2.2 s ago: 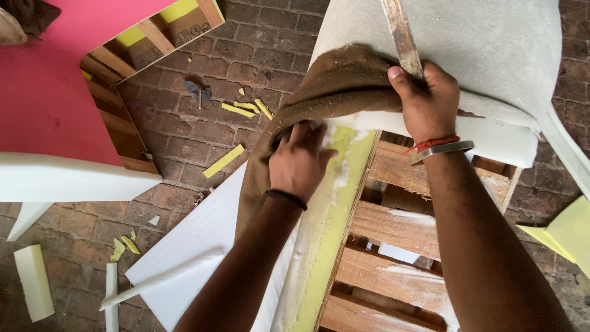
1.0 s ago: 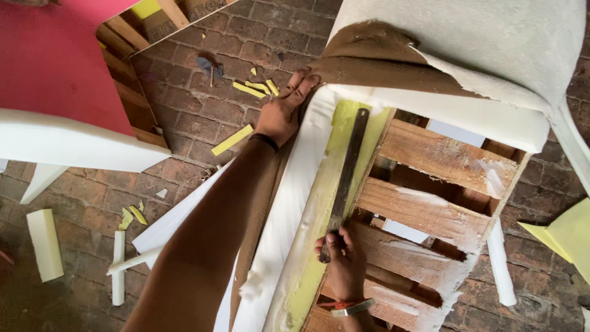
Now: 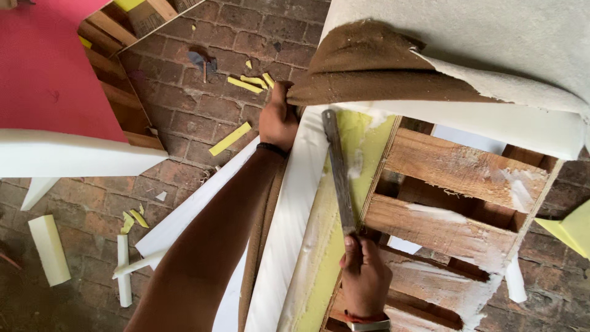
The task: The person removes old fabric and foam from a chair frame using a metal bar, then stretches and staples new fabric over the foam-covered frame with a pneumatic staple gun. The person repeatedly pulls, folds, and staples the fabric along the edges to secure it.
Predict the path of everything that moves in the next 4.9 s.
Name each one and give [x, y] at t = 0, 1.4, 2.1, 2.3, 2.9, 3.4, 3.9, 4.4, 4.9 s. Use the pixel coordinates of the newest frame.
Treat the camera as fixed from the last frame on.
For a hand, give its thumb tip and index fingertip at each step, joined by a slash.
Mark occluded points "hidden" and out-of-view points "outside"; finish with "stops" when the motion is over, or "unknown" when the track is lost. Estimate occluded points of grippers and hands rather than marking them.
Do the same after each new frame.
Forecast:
long flat metal blade: [340, 183] [329, 191] [329, 187] [329, 188] [324, 190] [323, 173] [330, 214] [320, 173] [325, 171]
cream upholstery fabric with brown backing: [327, 74] [331, 78] [331, 76] [332, 76] [328, 80] [268, 153] stops
small white foam offcut: hidden hidden hidden hidden hidden [290, 136] [287, 141] [256, 219] [224, 280]
left hand: [300, 103]/[291, 82] [310, 99]/[297, 86] [306, 98]/[297, 87] [305, 100]/[298, 88] [302, 102]/[296, 95] [296, 142]/[291, 122] [318, 168]/[300, 161] [268, 245]/[264, 228] [233, 293]/[238, 287]
right hand: [348, 230]/[346, 232] [332, 233]/[326, 232] [332, 231]/[327, 232] [331, 231]/[327, 230] [327, 237]/[322, 238] [330, 230]/[324, 233] [335, 260]/[328, 264] [324, 221]/[320, 225] [324, 214]/[323, 211]

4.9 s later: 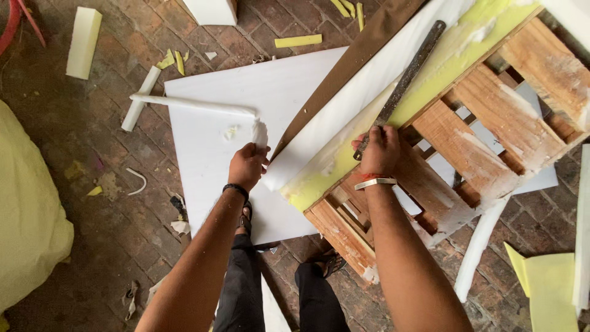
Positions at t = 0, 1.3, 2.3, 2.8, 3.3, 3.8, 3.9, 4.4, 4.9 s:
long flat metal blade: [402, 88] [415, 97] [397, 70] [396, 70] [394, 89] [391, 110] [391, 108] [438, 114] [502, 159]
cream upholstery fabric with brown backing: [383, 28] [383, 28] [383, 28] [383, 28] [383, 28] outside outside [442, 51] [423, 54]
left hand: [262, 150]/[266, 150] [371, 140]/[365, 97] [298, 188]/[277, 163] [279, 180]/[272, 178] [280, 123]/[283, 129] [327, 116]/[332, 114] [327, 112]/[329, 112] [335, 202]/[338, 178] [370, 82]/[338, 44]
right hand: [375, 127]/[374, 126] [383, 136]/[380, 136] [393, 128]/[394, 127] [393, 129]/[395, 127] [388, 142]/[387, 142] [389, 156]/[388, 157] [389, 157]/[388, 157] [407, 163]/[403, 167] [472, 216]/[464, 216]

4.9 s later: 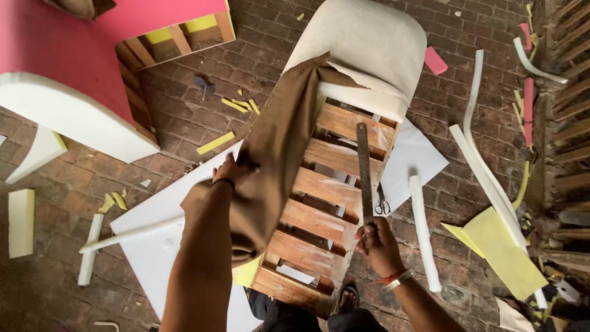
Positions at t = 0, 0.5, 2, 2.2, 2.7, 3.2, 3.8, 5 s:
long flat metal blade: [365, 180] [378, 168] [350, 256] [374, 260] [381, 249] [408, 264] [539, 328] hidden
cream upholstery fabric with brown backing: [277, 143] [308, 141] [309, 131] [306, 139] [288, 191] [287, 182] [282, 197] [282, 197]
left hand: [261, 166]/[230, 149] [324, 260]/[328, 239] [270, 268]/[267, 245] [264, 261]/[260, 250] [337, 293]/[334, 293] [336, 298]/[340, 281] outside outside
right hand: [368, 226]/[365, 228] [379, 213]/[375, 213] [382, 316]/[378, 322] [400, 318]/[396, 322] [403, 313]/[398, 316] [433, 327]/[424, 326] outside outside

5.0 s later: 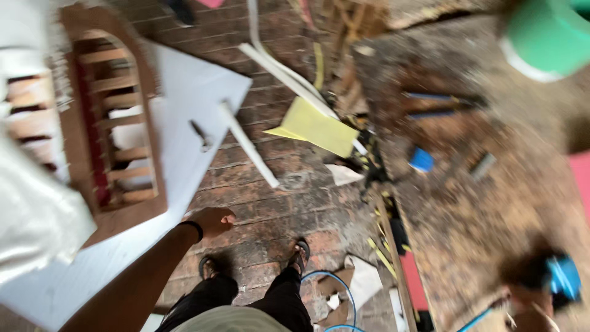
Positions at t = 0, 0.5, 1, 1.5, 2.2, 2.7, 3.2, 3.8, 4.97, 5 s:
cream upholstery fabric with brown backing: [28, 198] [28, 198] [28, 198] [28, 198] [29, 126] [12, 122] [12, 125] [10, 128] [2, 118] [4, 118]
blue pneumatic staple gun: [549, 281] [321, 165] [124, 66] outside outside outside stops
left hand: [231, 225]/[232, 219] [138, 213]/[139, 208] [80, 183]/[79, 183] [28, 112]/outside [72, 111]/[72, 110] [46, 108]/[45, 105] [42, 103]/[38, 104] [57, 113]/[45, 110] [22, 113]/[25, 114] [21, 112]/[25, 114]
right hand: [509, 273]/[546, 278] [349, 179]/[364, 170] [149, 84]/[146, 69] [1, 13]/outside [27, 25]/outside [47, 79]/[57, 89] [28, 95]/[58, 99] [29, 93]/[59, 102] outside/[15, 86] outside/[18, 89]

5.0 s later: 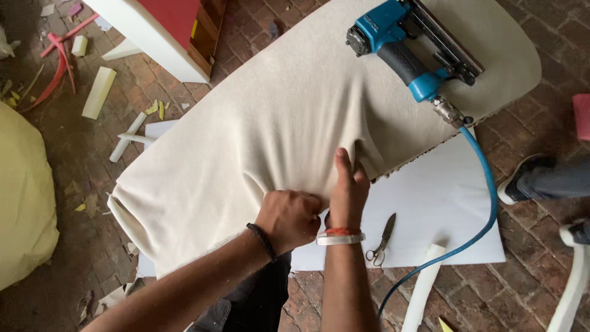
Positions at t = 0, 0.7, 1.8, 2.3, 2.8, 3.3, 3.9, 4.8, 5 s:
cream upholstery fabric with brown backing: [290, 134] [296, 134] [298, 151] [309, 143] [301, 138] [299, 134] [299, 141] stops
blue pneumatic staple gun: [410, 52] [410, 52] [410, 52] [410, 52] [410, 52] [427, 99] [380, 230] [407, 81] [406, 95]
left hand: [312, 213]/[312, 218] [307, 226]/[302, 229] [397, 158]/[423, 131] [372, 206]/[378, 170] [361, 198]/[371, 164] [363, 195]/[371, 159] [357, 194]/[369, 160] [362, 199]/[372, 161] [363, 200]/[373, 162]
right hand: [339, 151]/[335, 162] [333, 196]/[327, 197] [368, 202]/[351, 215] [368, 205]/[354, 202] [403, 152]/[418, 150] [414, 119]/[439, 84] [372, 239]/[378, 246] [384, 101]/[386, 66] [406, 132]/[418, 117]

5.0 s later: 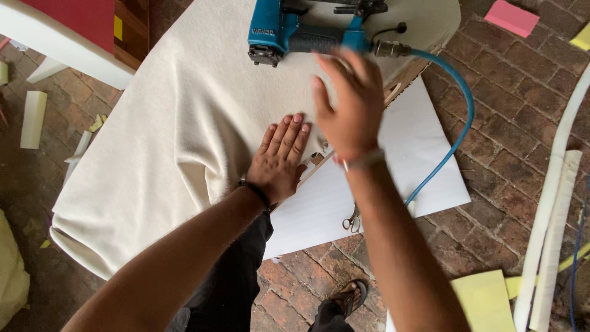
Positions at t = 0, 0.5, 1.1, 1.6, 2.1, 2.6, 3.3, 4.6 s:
cream upholstery fabric with brown backing: [226, 115] [225, 117] [224, 117] [228, 111] [225, 110] [233, 112] [235, 108] [213, 125]
blue pneumatic staple gun: [313, 30] [313, 30] [313, 30] [313, 30] [309, 22] [363, 178] [346, 176] [265, 6]
left hand: [305, 165]/[304, 122] [307, 163]/[303, 122] [303, 119]/[292, 79] [322, 150]/[310, 99] [318, 148]/[307, 95] [320, 150]/[310, 99] [315, 155]/[306, 101] [326, 166]/[314, 107]
right hand: [315, 78]/[320, 57] [316, 141]/[318, 145] [318, 153]/[317, 155] [317, 148]/[312, 151] [285, 71]/outside [354, 192]/[361, 193] [340, 190]/[351, 195] [278, 41]/outside

